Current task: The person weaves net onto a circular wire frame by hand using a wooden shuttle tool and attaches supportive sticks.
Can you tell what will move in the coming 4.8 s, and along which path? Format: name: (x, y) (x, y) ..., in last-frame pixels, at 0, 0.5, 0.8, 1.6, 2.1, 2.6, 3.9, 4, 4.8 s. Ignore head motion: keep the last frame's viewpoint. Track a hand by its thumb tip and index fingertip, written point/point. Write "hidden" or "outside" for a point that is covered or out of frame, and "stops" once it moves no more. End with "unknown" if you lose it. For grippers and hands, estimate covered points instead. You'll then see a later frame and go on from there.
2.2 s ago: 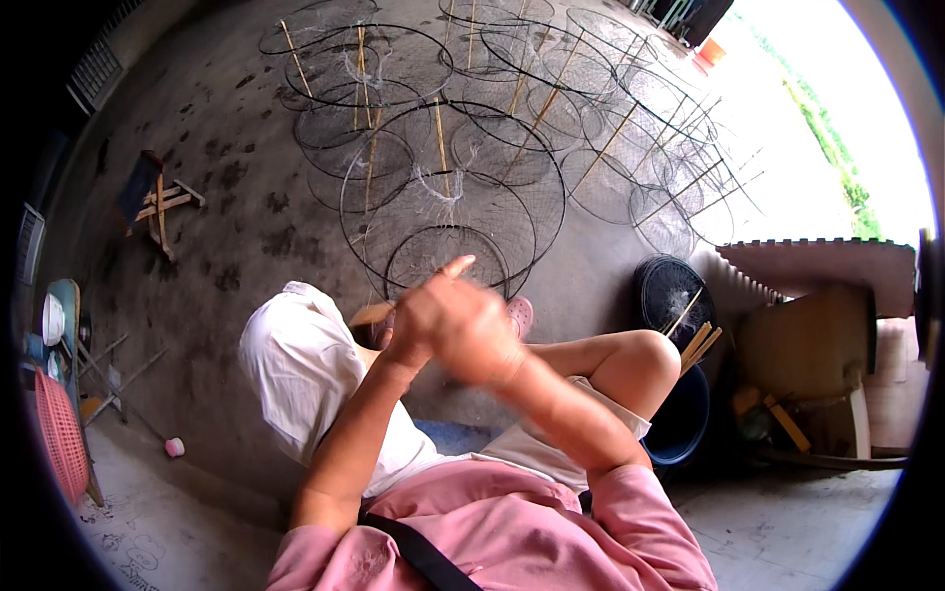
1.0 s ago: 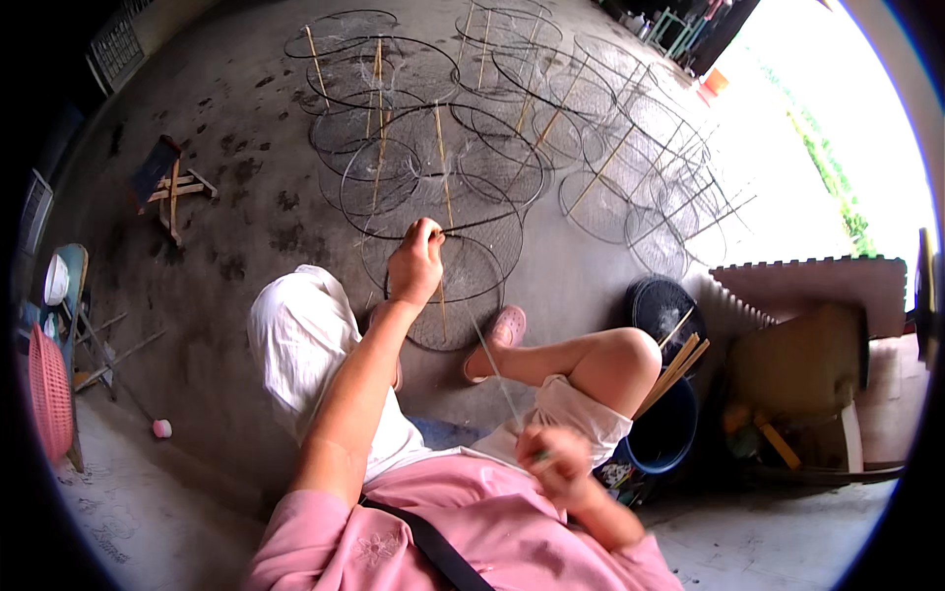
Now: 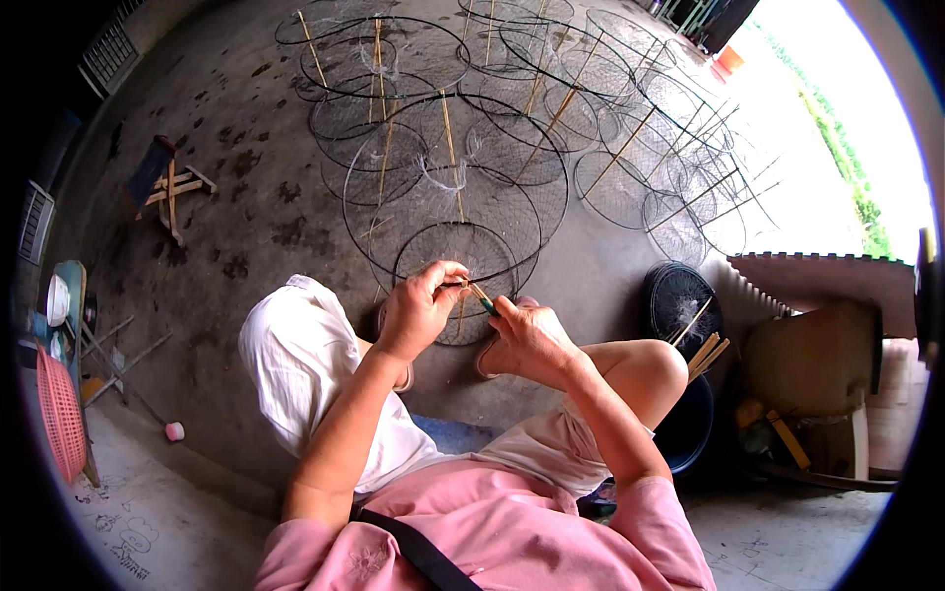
wooden netting shuttle with green twine: (483, 300) (382, 327) (534, 320) (571, 311) (522, 481) (491, 310) (413, 282) (379, 318) (557, 301)
left hand: (464, 287)/(462, 272) (467, 297)/(467, 275) (469, 287)/(468, 278) (466, 282)/(463, 276) (449, 235)/(443, 233) (459, 273)/(460, 265) (467, 288)/(467, 267) (469, 289)/(470, 269) (470, 284)/(466, 277)
right hand: (490, 325)/(501, 314) (432, 344)/(421, 322) (508, 337)/(509, 332) (525, 305)/(520, 295) (519, 477)/(517, 488) (496, 338)/(512, 334) (446, 309)/(443, 280) (437, 322)/(431, 299) (534, 306)/(528, 300)

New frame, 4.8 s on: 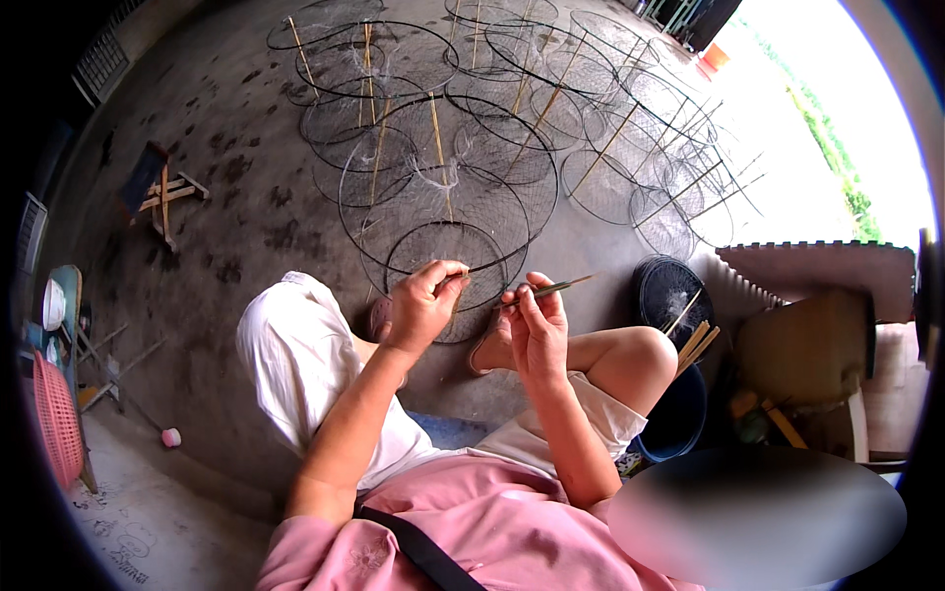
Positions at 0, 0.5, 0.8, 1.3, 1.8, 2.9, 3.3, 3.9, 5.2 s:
wooden netting shuttle with green twine: (548, 290) (506, 447) (508, 318) (460, 295) (501, 242) (500, 454) (556, 337) (476, 265) (476, 445)
left hand: (462, 276)/(459, 269) (446, 240)/(444, 236) (454, 264)/(456, 258) (447, 272)/(448, 262) (453, 283)/(462, 265) (456, 254)/(449, 256) (456, 277)/(455, 271) (464, 298)/(465, 273) (457, 251)/(452, 251)
right hand: (525, 295)/(520, 290) (493, 443)/(499, 453) (500, 352)/(508, 359) (464, 317)/(469, 314) (509, 239)/(507, 248) (524, 449)/(513, 453) (544, 364)/(549, 361) (491, 295)/(501, 280) (497, 438)/(496, 434)

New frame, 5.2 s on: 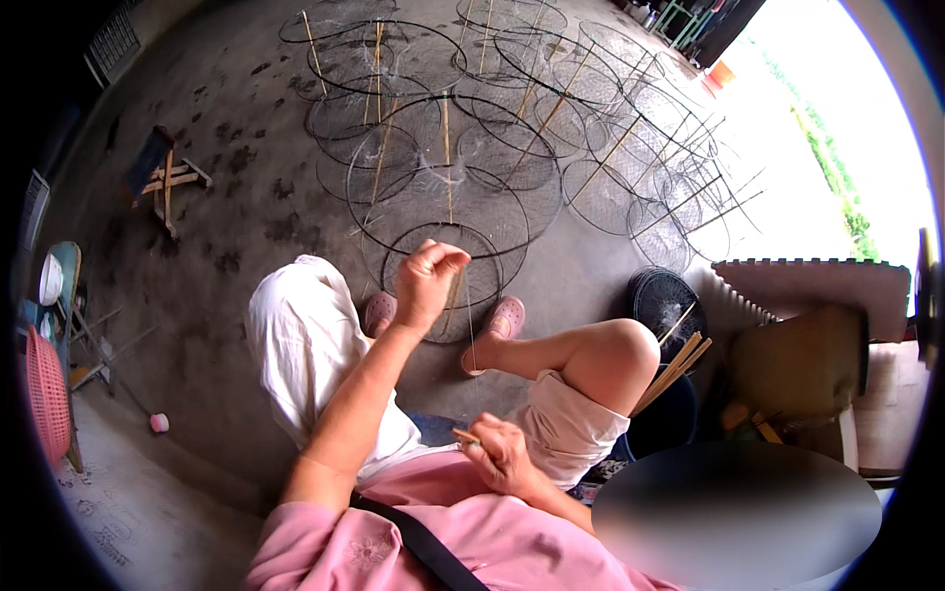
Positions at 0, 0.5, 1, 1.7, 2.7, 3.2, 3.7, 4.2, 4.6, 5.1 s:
wooden netting shuttle with green twine: (468, 437) (503, 337) (477, 265) (483, 308) (490, 353) (493, 379) (442, 312) (402, 290) (361, 277) (323, 277)
dark metal scissors: hidden hidden hidden hidden hidden hidden hidden hidden (665, 369) (573, 293)
left hand: (458, 249)/(453, 249) (458, 279)/(458, 270) (468, 295)/(468, 270) (458, 301)/(471, 269) (467, 275)/(468, 266) (465, 271)/(463, 260) (455, 340)/(463, 348) (427, 319)/(437, 323) (398, 309)/(416, 315) (360, 299)/(372, 306)
right hand: (489, 431)/(489, 427) (498, 362)/(505, 367) (492, 292)/(503, 277) (477, 321)/(482, 299) (540, 295)/(533, 297) (489, 399)/(486, 412) (646, 377)/(646, 365) (555, 450)/(561, 444) (644, 394)/(637, 381) (568, 322)/(566, 314)

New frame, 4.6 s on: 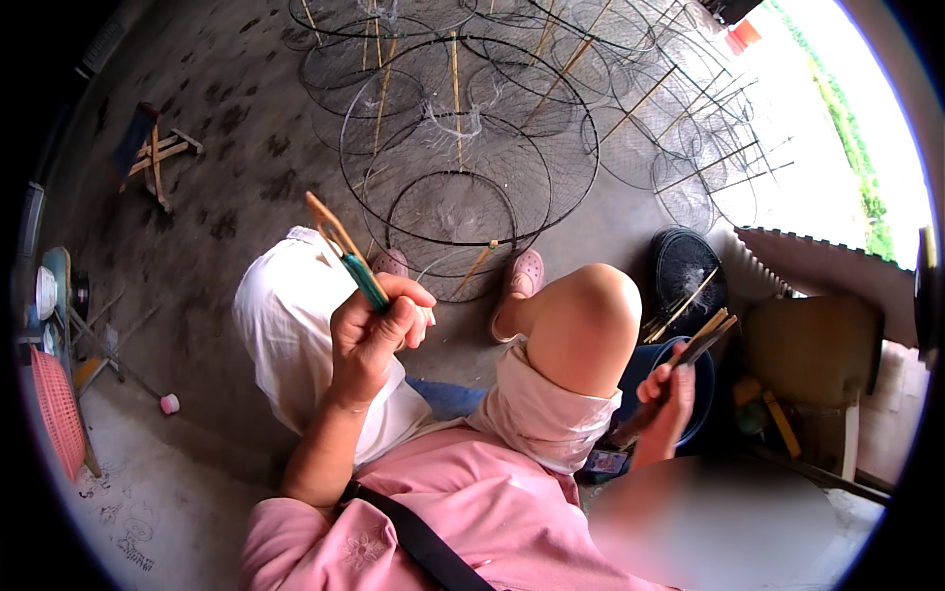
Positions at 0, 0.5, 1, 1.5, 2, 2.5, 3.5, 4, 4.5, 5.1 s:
wire hoop net trap with bamboo sticks: (465, 164) (465, 164) (465, 164) (467, 164) (464, 158) (468, 161) (390, 64) (436, 128) (472, 174) (473, 195)
wooden netting shuttle with green twine: (356, 263) (311, 266) (486, 309) (517, 308) (505, 248) (507, 260) (384, 81) (565, 169) (680, 249) (653, 263)
dark metal scissors: (691, 350) (606, 272) hidden hidden hidden hidden hidden hidden hidden hidden
left hand: (402, 302)/(425, 304) (357, 291)/(372, 294) (484, 333)/(477, 334) (510, 308)/(514, 276) (490, 247)/(486, 246) (484, 259)/(486, 249) (314, 213)/(313, 202) (308, 227)/(286, 202) (272, 175)/(249, 148) (266, 166)/(254, 145)
right hand: (667, 375)/(661, 358) (599, 305)/(597, 295) (609, 371)/(604, 366) (515, 293)/(508, 260) (508, 246)/(517, 241) (508, 252)/(510, 231) (389, 88)/(404, 81) (533, 172)/(545, 172) (658, 236)/(646, 249) (662, 252)/(648, 263)

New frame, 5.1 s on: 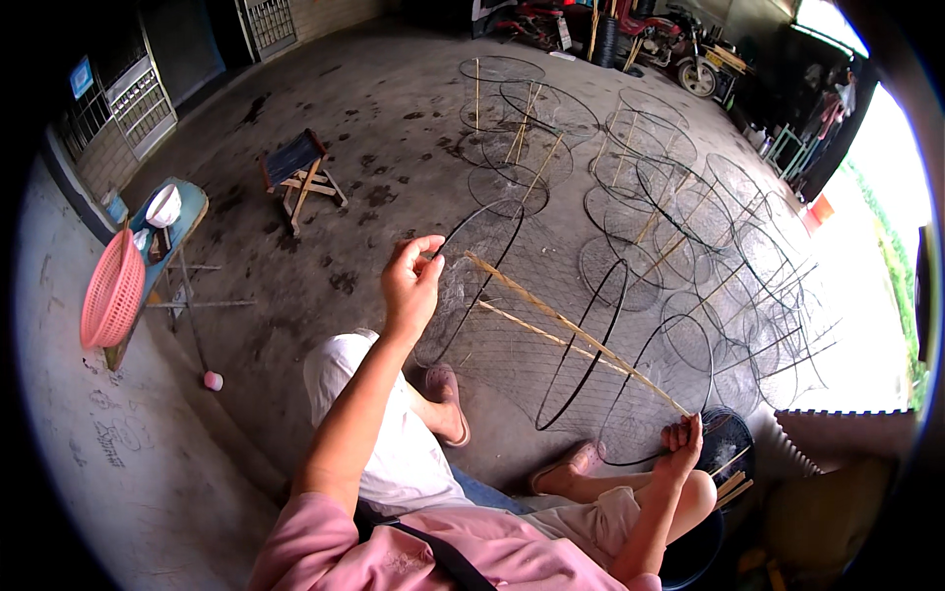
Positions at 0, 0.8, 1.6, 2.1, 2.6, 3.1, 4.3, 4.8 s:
wire hoop net trap with bamboo sticks: (569, 343) (547, 294) (567, 373) stops
wooden netting shuttle with green twine: (690, 424) (657, 417) (625, 464) (617, 483) (638, 504) hidden hidden hidden
left hand: (439, 260)/(437, 241) (514, 297)/(514, 291) (545, 462)/(544, 453) (534, 471)/(530, 460) (538, 470)/(533, 459) (534, 470)/(530, 455) stops
right hand: (699, 416)/(686, 424) (655, 414)/(659, 412) (623, 448)/(610, 456) (613, 466)/(600, 471) (640, 487)/(626, 482) (595, 560)/(599, 559) (581, 523)/(587, 519) (577, 518)/(584, 513)

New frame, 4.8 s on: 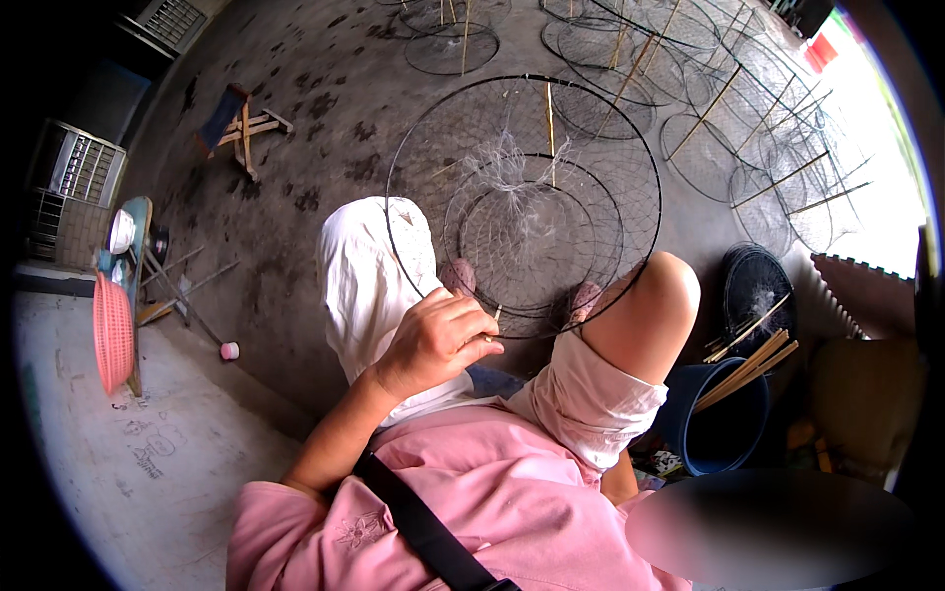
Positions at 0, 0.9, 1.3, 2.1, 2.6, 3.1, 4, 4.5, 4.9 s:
right hand: (609, 387)/(616, 379) (602, 383)/(608, 374) (601, 385)/(608, 374) (644, 489)/(648, 490) (628, 475)/(623, 493) (635, 466)/(622, 491) (643, 460)/(625, 491) (641, 468)/(626, 487) (651, 469)/(655, 474)

